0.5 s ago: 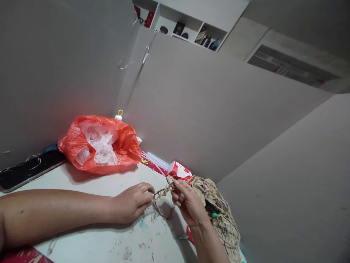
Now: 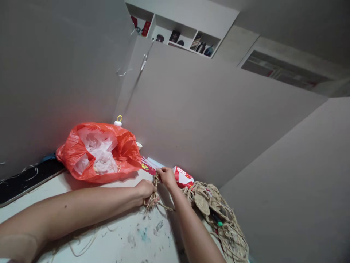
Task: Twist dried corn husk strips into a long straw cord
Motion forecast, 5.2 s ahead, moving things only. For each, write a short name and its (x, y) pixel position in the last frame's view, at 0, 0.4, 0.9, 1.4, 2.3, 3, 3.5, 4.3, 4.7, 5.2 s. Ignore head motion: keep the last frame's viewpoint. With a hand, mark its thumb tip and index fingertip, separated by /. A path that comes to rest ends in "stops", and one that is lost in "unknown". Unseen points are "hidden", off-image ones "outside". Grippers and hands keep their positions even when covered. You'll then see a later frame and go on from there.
right hand: (156, 167)/(157, 166) (154, 170)/(155, 169) (159, 180)/(158, 190) (150, 190)/(150, 190) (152, 194)/(150, 191) (155, 189)/(157, 197) (154, 192)/(156, 199) (157, 194)/(155, 201) (160, 194)/(160, 202) (154, 196)/(152, 206)

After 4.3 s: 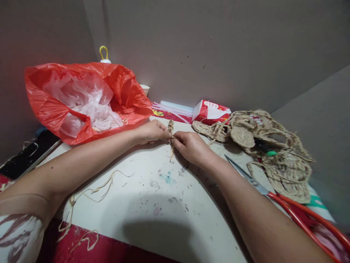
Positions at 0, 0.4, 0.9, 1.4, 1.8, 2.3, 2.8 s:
left hand: (172, 136)/(168, 140) (173, 140)/(170, 142) (173, 138)/(170, 140) (172, 138)/(170, 139) (171, 137)/(170, 139) (173, 140)/(171, 143) (162, 137)/(158, 142)
right hand: (174, 140)/(173, 147) (178, 139)/(179, 148) (171, 143)/(170, 153) (163, 162)/(176, 172) (171, 132)/(168, 142) (171, 138)/(178, 144) (171, 135)/(178, 142)

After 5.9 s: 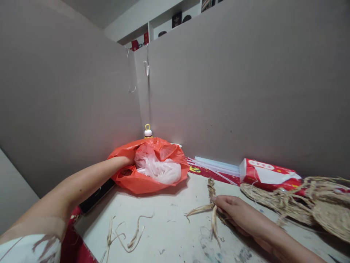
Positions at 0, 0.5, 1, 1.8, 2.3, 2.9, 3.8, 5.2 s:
red plastic bag with white liner: (149, 166) (149, 166) (148, 165) (149, 166) (149, 166) (149, 166) (149, 166) (144, 158)
wide dried corn husk strip: hidden hidden hidden (140, 151) (142, 156) (145, 150) (135, 146) (177, 192)

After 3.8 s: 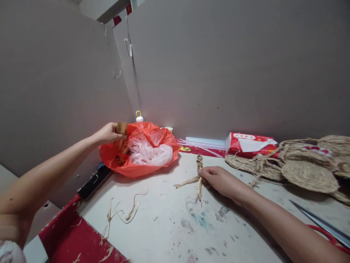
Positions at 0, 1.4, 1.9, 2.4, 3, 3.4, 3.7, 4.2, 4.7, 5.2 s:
red plastic bag with white liner: (139, 150) (135, 144) (125, 142) (129, 140) stops
dried corn husk strip: hidden hidden hidden hidden (134, 206) (144, 176) (147, 155) (142, 162) stops
wide dried corn husk strip: (121, 133) (167, 170) (162, 179) (155, 190) (146, 207) (163, 205) (163, 205) (162, 208) (156, 197) (156, 198)
left hand: (129, 135)/(126, 133) (166, 167)/(164, 170) (138, 147)/(138, 145) (139, 144)/(136, 145) (157, 180)/(150, 178) (152, 148)/(147, 149) (142, 166)/(143, 169) (173, 203)/(166, 199) (164, 180)/(160, 183) (162, 182)/(160, 182)

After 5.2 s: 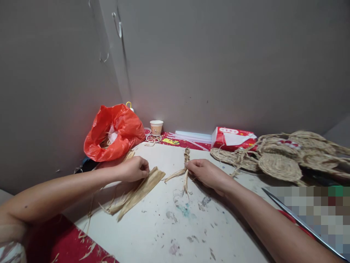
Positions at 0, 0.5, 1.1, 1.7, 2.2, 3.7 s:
wide dried corn husk strip: (142, 192) (157, 211) (200, 227) (213, 226) (203, 224) (205, 221)
narrow dried corn husk strip: (125, 199) (144, 214) (186, 234) (165, 220) (152, 211) (122, 169)
left hand: (149, 175)/(147, 175) (164, 181)/(156, 177) (199, 196)/(186, 196) (158, 178)/(157, 179) (146, 196)/(152, 200) (197, 177)/(194, 180)
right hand: (184, 165)/(196, 171) (184, 161)/(195, 170) (188, 155)/(190, 164) (185, 158)/(192, 172) (187, 158)/(189, 167) (187, 154)/(190, 166)

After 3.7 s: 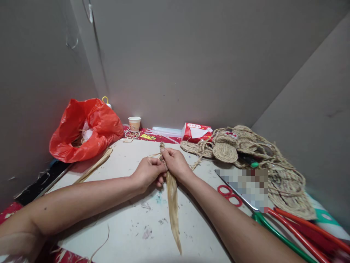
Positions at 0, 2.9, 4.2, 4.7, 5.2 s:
twisted corn husk cord: (162, 151) (161, 151) (155, 151) stops
wide dried corn husk strip: (173, 205) (165, 198) (169, 191) (169, 195) (141, 178)
left hand: (167, 168)/(165, 171) (122, 154)/(122, 154) (155, 153)/(155, 154) (155, 155)/(156, 154) (157, 155)/(158, 153)
right hand: (160, 149)/(163, 159) (159, 151)/(161, 160) (153, 156)/(155, 162) (154, 157)/(159, 164) (153, 154)/(156, 163)

